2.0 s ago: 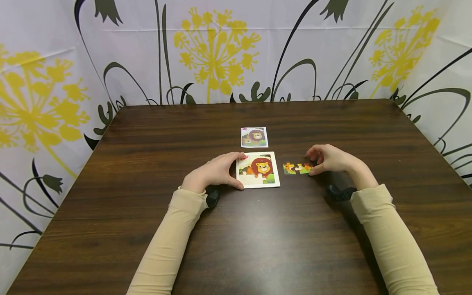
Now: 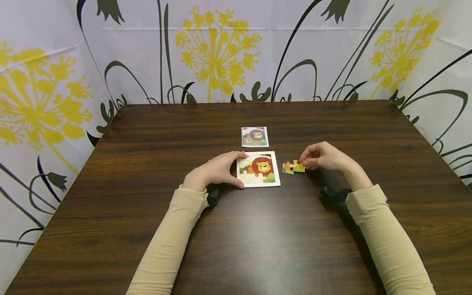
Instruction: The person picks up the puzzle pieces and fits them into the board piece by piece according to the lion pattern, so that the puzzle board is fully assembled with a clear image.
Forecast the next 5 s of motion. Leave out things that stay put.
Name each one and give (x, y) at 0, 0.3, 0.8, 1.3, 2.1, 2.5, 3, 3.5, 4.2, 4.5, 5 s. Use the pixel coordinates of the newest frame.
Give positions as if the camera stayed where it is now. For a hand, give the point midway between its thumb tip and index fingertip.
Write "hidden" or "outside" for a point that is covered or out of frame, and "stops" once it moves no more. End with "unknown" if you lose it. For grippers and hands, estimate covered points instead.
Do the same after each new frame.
green and orange puzzle piece with lion paws: (298, 166) (295, 164) (262, 168) (257, 175) (257, 177) stops
right hand: (292, 163) (288, 161) (257, 165) (250, 173) (250, 174) (252, 176) (252, 177) (258, 169) (273, 158) (277, 156) (281, 162)

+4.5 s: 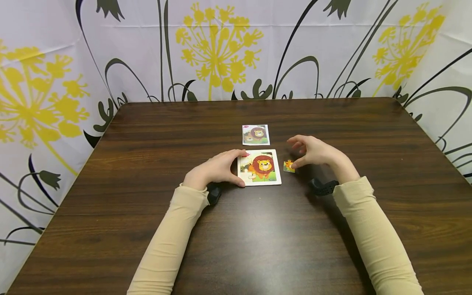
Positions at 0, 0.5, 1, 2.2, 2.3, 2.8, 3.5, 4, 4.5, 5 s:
puzzle piece with orange lion cub: (289, 166) (289, 166) (289, 166) (291, 168) (292, 167) (290, 167) (285, 167) (274, 167) (254, 171) (246, 174)
right hand: (279, 154) (282, 160) (281, 164) (282, 163) (282, 163) (281, 161) (275, 161) (264, 161) (246, 165) (237, 169)

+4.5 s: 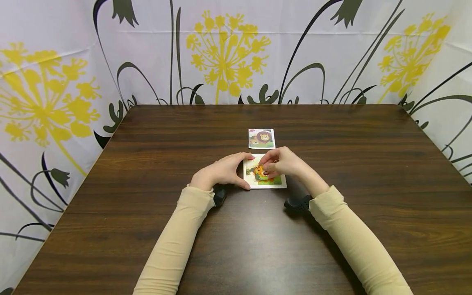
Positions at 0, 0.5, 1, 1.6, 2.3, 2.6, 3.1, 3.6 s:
puzzle piece with orange lion cub: (261, 173) (252, 176) stops
right hand: (252, 168) (243, 171) (244, 172) (246, 173) (245, 176) stops

